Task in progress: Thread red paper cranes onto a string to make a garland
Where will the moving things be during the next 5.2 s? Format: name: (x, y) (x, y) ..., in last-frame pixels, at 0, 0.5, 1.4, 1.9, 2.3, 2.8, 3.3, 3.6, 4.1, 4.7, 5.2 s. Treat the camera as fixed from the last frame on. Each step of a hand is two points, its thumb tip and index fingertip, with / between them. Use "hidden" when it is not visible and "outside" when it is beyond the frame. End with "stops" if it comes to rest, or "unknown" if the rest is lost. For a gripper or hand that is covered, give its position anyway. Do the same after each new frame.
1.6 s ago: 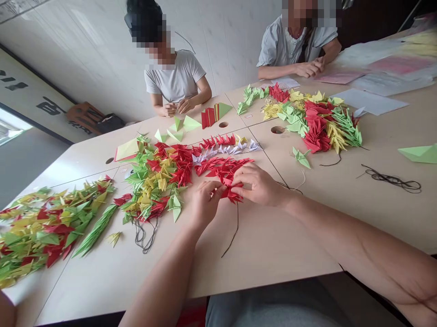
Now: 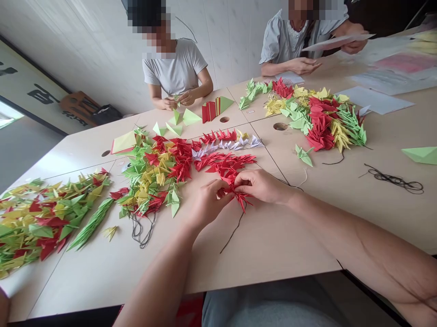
left hand: (231, 194)/(230, 193) (232, 194)/(230, 195) (231, 197)/(229, 196) (232, 194)/(230, 196) (231, 196)/(229, 195) (232, 194)/(230, 194) (229, 183)/(223, 186) (228, 182)/(222, 184) (224, 185)/(224, 186) (235, 190)/(229, 191) (223, 189)/(229, 188)
right hand: (235, 189)/(234, 191) (236, 190)/(234, 193) (239, 192)/(237, 193) (240, 193)/(238, 193) (239, 190)/(237, 192) (239, 188)/(238, 192) (235, 180)/(234, 180) (236, 181)/(230, 182) (242, 181)/(233, 183) (237, 182)/(232, 184) (233, 188)/(232, 187)

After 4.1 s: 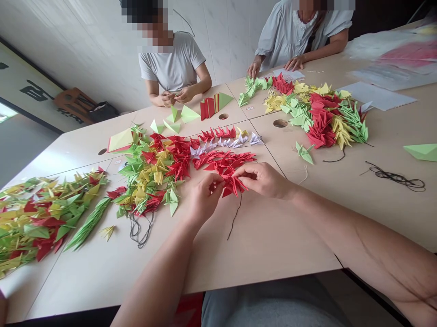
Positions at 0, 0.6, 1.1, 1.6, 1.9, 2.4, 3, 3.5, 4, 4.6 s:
left hand: (223, 183)/(223, 185) (234, 189)/(228, 190) (223, 188)/(228, 187) (232, 190)/(229, 193) (233, 190)/(231, 190) (237, 196)/(232, 195) (238, 197)/(234, 195) (239, 196)/(231, 196) (237, 192)/(230, 194) (235, 191)/(229, 194)
right hand: (241, 180)/(232, 182) (237, 181)/(231, 183) (233, 186)/(232, 186) (233, 189)/(238, 191) (233, 188)/(238, 190) (232, 194)/(239, 194) (235, 198)/(240, 196) (235, 197)/(242, 196) (233, 194)/(242, 196) (232, 193)/(241, 195)

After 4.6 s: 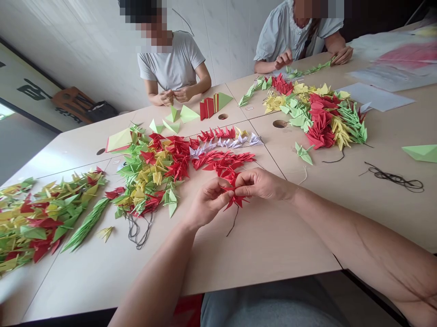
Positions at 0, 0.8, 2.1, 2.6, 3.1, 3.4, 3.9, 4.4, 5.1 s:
red paper crane garland on dark string: (229, 178) (228, 176) (226, 176) (229, 177) (230, 176) (230, 176) (231, 172) (227, 163) (226, 164)
left hand: (234, 192)/(228, 195) (230, 187)/(226, 188) (238, 196)/(239, 197) (236, 195)/(236, 197) (237, 198)/(237, 200) (236, 196)/(235, 200) (233, 189)/(233, 193) (223, 188)/(226, 189) (226, 189)/(225, 187)
right hand: (232, 194)/(241, 196) (228, 190)/(234, 193) (238, 158)/(241, 166) (240, 156)/(241, 163) (239, 156)/(242, 164) (239, 155)/(243, 166) (246, 151)/(248, 164) (233, 168)/(234, 176) (232, 180)/(228, 180)

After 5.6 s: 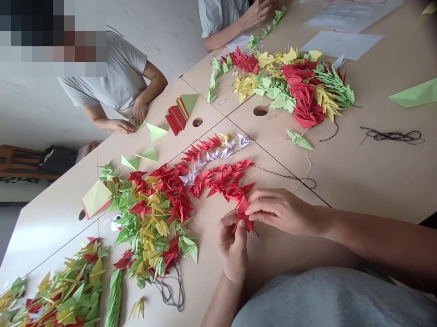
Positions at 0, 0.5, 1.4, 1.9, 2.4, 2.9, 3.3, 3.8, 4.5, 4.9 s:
red paper crane garland on dark string: (236, 193) (237, 193) (238, 194) (238, 193) (239, 194) (238, 194) (237, 195) (241, 197) (263, 254) (263, 254)
left hand: (241, 221)/(244, 222) (244, 220)/(245, 226) (242, 221)/(243, 222) (251, 221)/(245, 222) (250, 221)/(242, 221) (243, 220)/(242, 222) (244, 220)/(243, 216) (217, 214)/(214, 211) (208, 210)/(203, 201) (222, 207)/(221, 197)
right hand: (250, 215)/(247, 217) (251, 215)/(252, 219) (251, 214)/(255, 219) (251, 211)/(255, 218) (252, 212)/(256, 219) (251, 214)/(256, 221) (250, 204)/(245, 197) (255, 210)/(258, 213) (247, 189)/(236, 177) (251, 204)/(240, 197)

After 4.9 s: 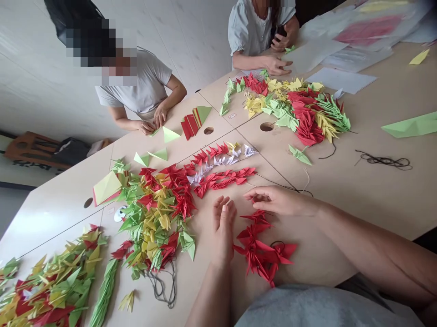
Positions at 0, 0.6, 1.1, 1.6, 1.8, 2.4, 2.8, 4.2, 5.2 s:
red paper crane garland on dark string: (261, 252) (266, 247) (262, 244) (261, 245) (261, 245) (264, 249) (262, 248) (254, 242) (255, 239)
left hand: (224, 205)/(223, 198) (258, 222)/(258, 212) (241, 210)/(243, 207) (245, 212)/(243, 215) (245, 213)/(243, 220) (249, 217)/(248, 228) (241, 213)/(244, 224) (236, 211)/(235, 211) (240, 217)/(237, 209)
right hand: (252, 207)/(241, 200) (249, 207)/(247, 206) (245, 205)/(249, 207) (244, 213)/(253, 214) (245, 214)/(254, 215) (247, 218)/(256, 219) (244, 213)/(250, 217) (246, 215)/(247, 210) (249, 203)/(247, 202)

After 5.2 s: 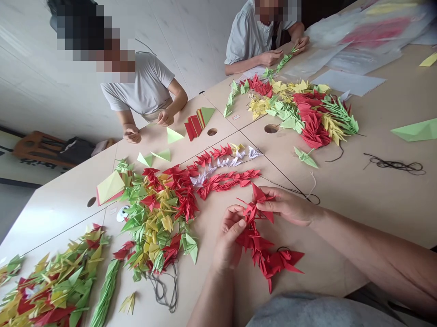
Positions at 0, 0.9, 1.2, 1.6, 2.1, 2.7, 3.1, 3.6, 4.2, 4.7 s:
red paper crane garland on dark string: (260, 243) (259, 242) (259, 240) (261, 231) (258, 231) (256, 230) (256, 231) (256, 228) (255, 218) (246, 211)
left hand: (245, 220)/(242, 212) (247, 216)/(243, 218) (243, 214)/(242, 212) (248, 219)/(244, 202) (248, 217)/(244, 206) (243, 214)/(242, 211) (245, 214)/(242, 211) (239, 212)/(240, 206) (243, 218)/(242, 198) (234, 211)/(231, 199)
right hand: (255, 206)/(252, 205) (255, 217)/(246, 203) (253, 213)/(244, 195) (255, 202)/(247, 182) (255, 200)/(248, 183) (254, 210)/(243, 190) (253, 212)/(242, 191) (254, 209)/(244, 189) (258, 193)/(253, 178) (259, 189)/(254, 173)

